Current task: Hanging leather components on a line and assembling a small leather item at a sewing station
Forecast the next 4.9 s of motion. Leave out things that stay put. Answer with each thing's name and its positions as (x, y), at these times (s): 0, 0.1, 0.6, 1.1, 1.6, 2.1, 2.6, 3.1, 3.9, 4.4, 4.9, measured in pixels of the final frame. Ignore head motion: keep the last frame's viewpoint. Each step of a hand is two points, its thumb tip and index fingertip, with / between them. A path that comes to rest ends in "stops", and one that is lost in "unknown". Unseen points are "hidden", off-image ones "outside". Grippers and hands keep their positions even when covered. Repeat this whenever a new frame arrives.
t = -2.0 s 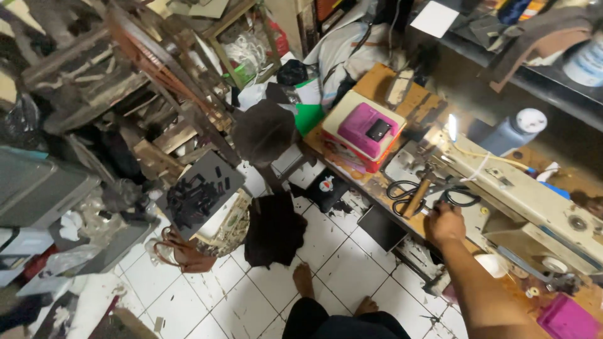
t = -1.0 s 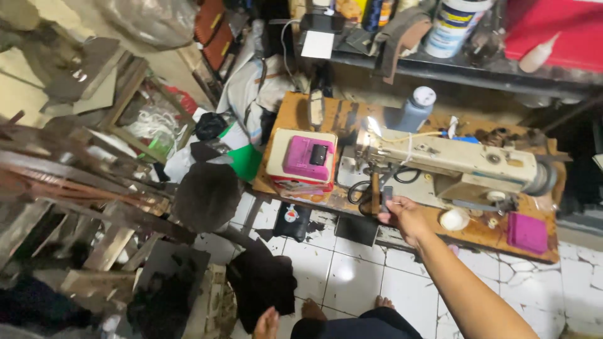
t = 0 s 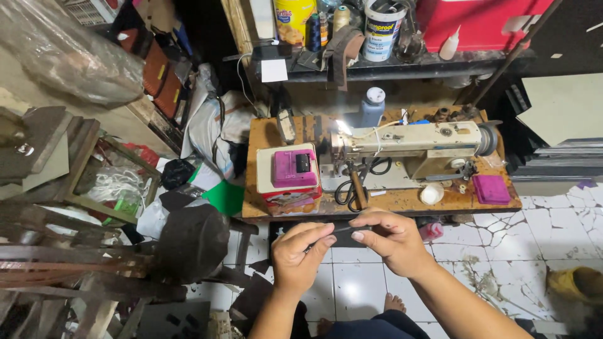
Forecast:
black leather tab with red stripe: (341, 229) (339, 228) (344, 212) (352, 170) (351, 163) (329, 159) (313, 146) (308, 150) (305, 152) (299, 155) (296, 159)
left hand: (332, 237)/(332, 227) (330, 238)/(330, 228) (337, 225)/(333, 222) (345, 164)/(347, 163) (344, 161)/(340, 150) (326, 154)/(324, 143) (308, 145)/(310, 142) (304, 152)/(305, 149) (304, 150)/(303, 147) (295, 153)/(295, 149) (289, 159)/(287, 155)
right hand: (357, 237)/(354, 225) (355, 236)/(352, 225) (350, 219)/(345, 212) (355, 180)/(361, 183) (355, 166)/(351, 170) (334, 168)/(333, 169) (308, 159)/(309, 155) (307, 162)/(308, 158) (309, 160)/(309, 156) (306, 162)/(306, 158) (305, 164)/(306, 161)

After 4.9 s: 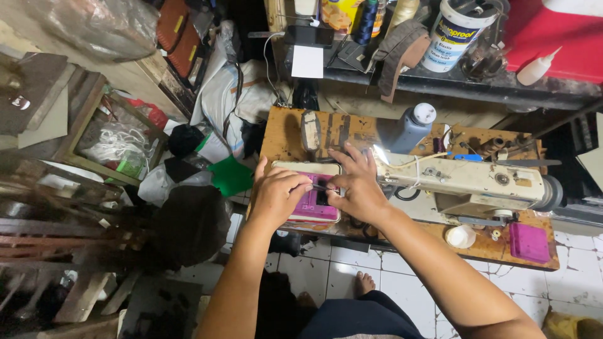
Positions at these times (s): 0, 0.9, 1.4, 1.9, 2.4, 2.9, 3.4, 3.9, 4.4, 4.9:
black leather tab with red stripe: (319, 187) (334, 189) (335, 188) (332, 186) (332, 187) (328, 185) (319, 187) (316, 187) (322, 190) (335, 191)
left hand: (311, 186)/(309, 181) (319, 190)/(319, 187) (320, 190)/(319, 188) (317, 191)/(315, 187) (335, 194)/(331, 182) (328, 192)/(326, 184) (312, 192)/(310, 185) (306, 191)/(303, 186) (311, 194)/(309, 190) (324, 197)/(322, 192)
right hand: (328, 195)/(330, 191) (341, 195)/(345, 190) (336, 196)/(337, 180) (332, 194)/(332, 187) (330, 196)/(334, 188) (330, 196)/(332, 187) (324, 196)/(327, 189) (323, 195)/(325, 189) (332, 198)/(335, 193) (346, 200)/(348, 193)

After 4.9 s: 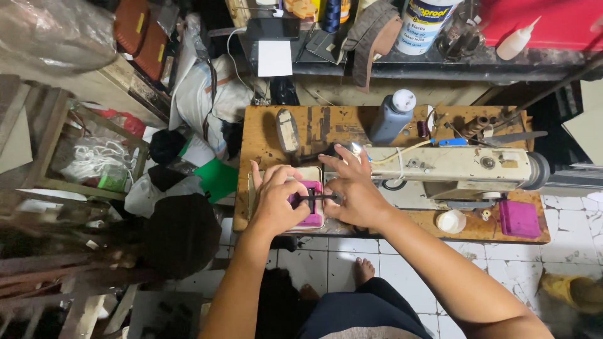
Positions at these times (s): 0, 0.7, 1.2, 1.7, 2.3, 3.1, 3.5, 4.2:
black leather tab with red stripe: (316, 197) (313, 197) (325, 193) (345, 196) (350, 222) (359, 269) (391, 302) outside
left hand: (305, 204)/(302, 200) (309, 205)/(305, 199) (320, 202)/(315, 195) (346, 193)/(343, 186) (350, 213)/(353, 207) (363, 248)/(364, 240) (395, 305)/(392, 296) outside
right hand: (328, 204)/(330, 197) (319, 203)/(321, 195) (332, 197)/(334, 189) (345, 218)/(347, 210) (359, 242)/(363, 244) (376, 284)/(364, 278) (387, 316)/(392, 315) outside

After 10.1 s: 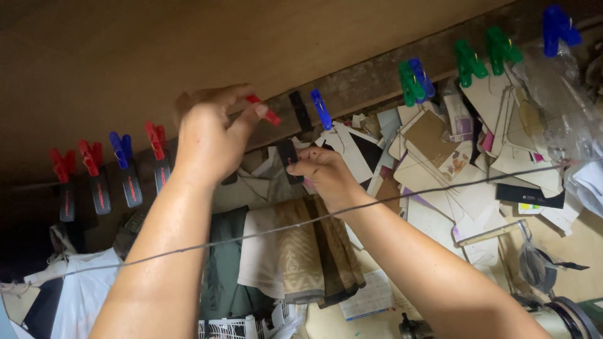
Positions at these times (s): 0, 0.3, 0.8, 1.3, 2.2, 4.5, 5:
black leather tab with red stripe: (289, 161) (284, 162) (280, 155) (277, 153) (275, 152) hidden hidden
red clothespin: (265, 110) (262, 120) (263, 124) (264, 125) (263, 119) hidden hidden
left hand: (262, 107)/(256, 91) (257, 104)/(262, 97) (255, 107)/(263, 100) (258, 107)/(264, 99) (240, 110)/(243, 106) unknown
right hand: (286, 160)/(291, 167) (284, 167)/(287, 161) (280, 156)/(278, 161) (274, 152)/(278, 156) (269, 151)/(274, 157) unknown

